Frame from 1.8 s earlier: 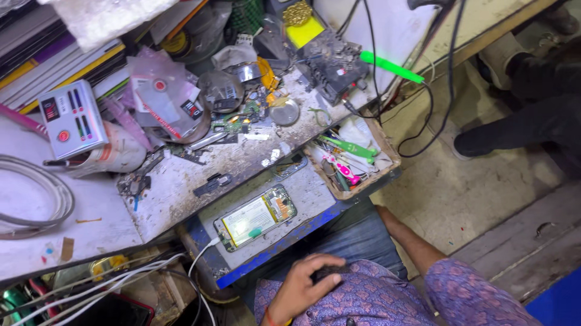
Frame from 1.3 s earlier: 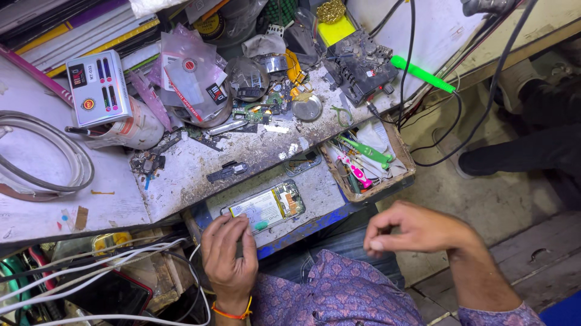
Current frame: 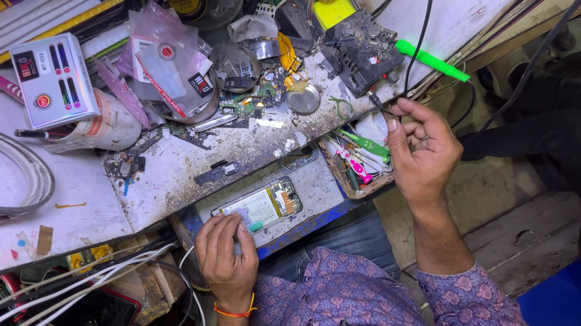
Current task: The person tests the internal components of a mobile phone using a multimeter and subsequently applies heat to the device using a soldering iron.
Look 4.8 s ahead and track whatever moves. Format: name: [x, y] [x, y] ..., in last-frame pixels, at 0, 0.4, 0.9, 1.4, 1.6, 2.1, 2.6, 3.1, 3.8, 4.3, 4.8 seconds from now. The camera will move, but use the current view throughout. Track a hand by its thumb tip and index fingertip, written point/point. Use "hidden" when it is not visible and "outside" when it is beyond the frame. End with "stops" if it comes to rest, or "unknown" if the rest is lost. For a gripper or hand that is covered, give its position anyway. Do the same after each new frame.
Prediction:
left hand: [240, 226]/[236, 216] [239, 224]/[235, 215] [239, 225]/[236, 215] [239, 226]/[235, 217] [238, 227]/[234, 217] [249, 236]/[224, 213] [259, 240]/[213, 216] [219, 256]/[217, 248] [227, 260]/[226, 246] [222, 262]/[223, 250] [222, 253]/[226, 242]
right hand: [391, 120]/[402, 101] [370, 106]/[382, 91] [370, 100]/[382, 97] [371, 117]/[382, 113] [335, 172]/[345, 172] [368, 170]/[369, 179] [388, 156]/[389, 169] [426, 144]/[423, 158] [415, 151]/[425, 158] [392, 158]/[388, 162] [357, 152]/[360, 144]

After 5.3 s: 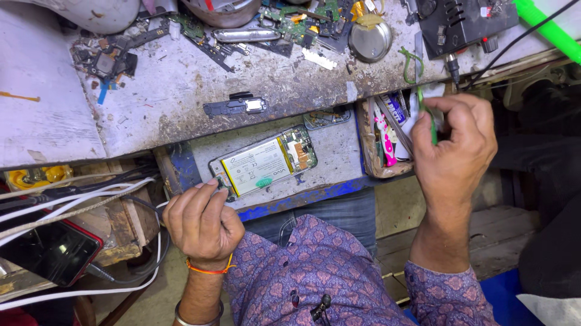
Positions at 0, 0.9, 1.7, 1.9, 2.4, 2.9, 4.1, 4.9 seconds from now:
opened smartphone with exposed battery: [263, 162] [260, 165] [254, 162] stops
metal tweezers: [390, 122] [449, 135] [261, 192] [248, 199] [247, 198] [247, 198] [252, 195] [256, 193]
green glue tube: [428, 121] [422, 132] stops
left hand: [214, 199]/[223, 190] [215, 201]/[223, 191] [209, 211]/[211, 208] [211, 211]/[212, 207] [211, 209]/[213, 206] [210, 208]/[213, 207] [211, 208]/[212, 206] [198, 207]/[201, 202]
right hand: [426, 117]/[432, 109] [437, 149]/[439, 138] [241, 188]/[247, 182] [233, 195]/[231, 191] [233, 194]/[230, 189] [234, 193]/[230, 189] [239, 191]/[237, 187] [239, 191]/[238, 184]

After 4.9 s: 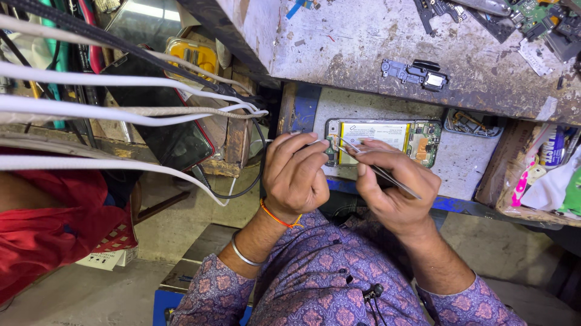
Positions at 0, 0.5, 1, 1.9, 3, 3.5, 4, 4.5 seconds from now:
metal tweezers: [379, 172] [377, 178] [377, 178] [378, 178] [378, 177] [390, 175] [379, 166] [379, 167]

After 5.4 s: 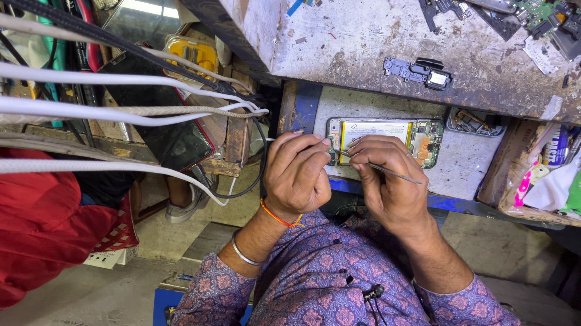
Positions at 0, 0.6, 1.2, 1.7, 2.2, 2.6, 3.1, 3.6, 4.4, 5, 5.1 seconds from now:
opened smartphone with exposed battery: [385, 139] [384, 140] [385, 141] [385, 142] [385, 147] [425, 151] [421, 148] [401, 143] [403, 137] stops
metal tweezers: [378, 167] [379, 166] [381, 168] [378, 172] [405, 188] [415, 257] [364, 170] [359, 179] [361, 174] stops
left hand: [316, 156]/[325, 152] [316, 155]/[324, 152] [317, 155]/[325, 152] [317, 154]/[326, 153] [317, 159]/[328, 151] [400, 231]/[400, 200] [393, 162]/[386, 147] stops
right hand: [354, 159]/[360, 156] [355, 159]/[361, 157] [357, 161]/[364, 158] [353, 163]/[361, 159] [375, 174]/[385, 168] [395, 238]/[410, 221] outside outside outside outside outside

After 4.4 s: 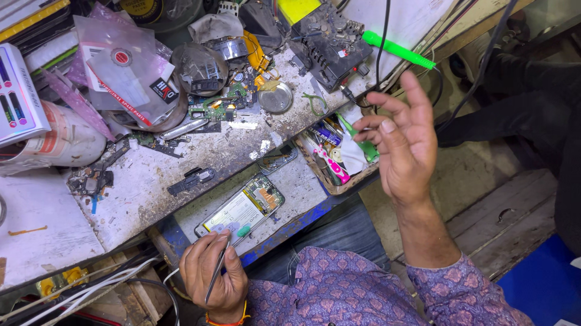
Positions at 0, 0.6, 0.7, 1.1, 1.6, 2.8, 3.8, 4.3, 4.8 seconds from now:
metal tweezers: [218, 269] [219, 267] [220, 267] [226, 264] [227, 261] stops
grey-handled soldering iron: hidden hidden hidden hidden hidden [403, 118] [397, 126] [388, 125] [385, 128]
right hand: [386, 122]/[402, 79] [390, 117]/[400, 81] [374, 129]/[376, 102] [346, 48]/outside outside [442, 113]/[405, 112] [429, 121]/[392, 125] [418, 123]/[390, 118] [402, 128]/[389, 116]

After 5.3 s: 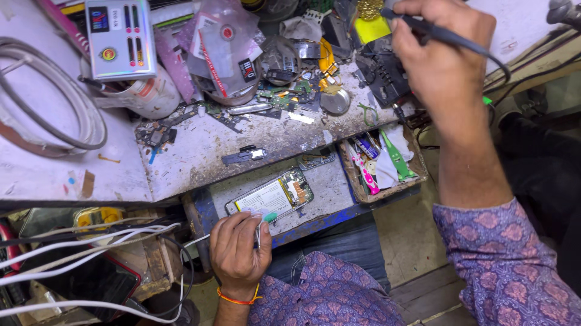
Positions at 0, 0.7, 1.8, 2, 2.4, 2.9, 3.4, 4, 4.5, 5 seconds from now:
grey-handled soldering iron: [430, 30] [412, 2] outside outside [412, 4] outside [424, 6] outside [422, 9] [413, 1]
right hand: [408, 26]/[404, 8] [388, 12]/[398, 11] [387, 12]/[396, 5] [393, 8]/[408, 7] [392, 18]/[391, 7] [381, 7]/[399, 15] [404, 15]/[401, 6] [387, 7]/[399, 14] [400, 18]/[396, 10] [396, 9]/[408, 0]

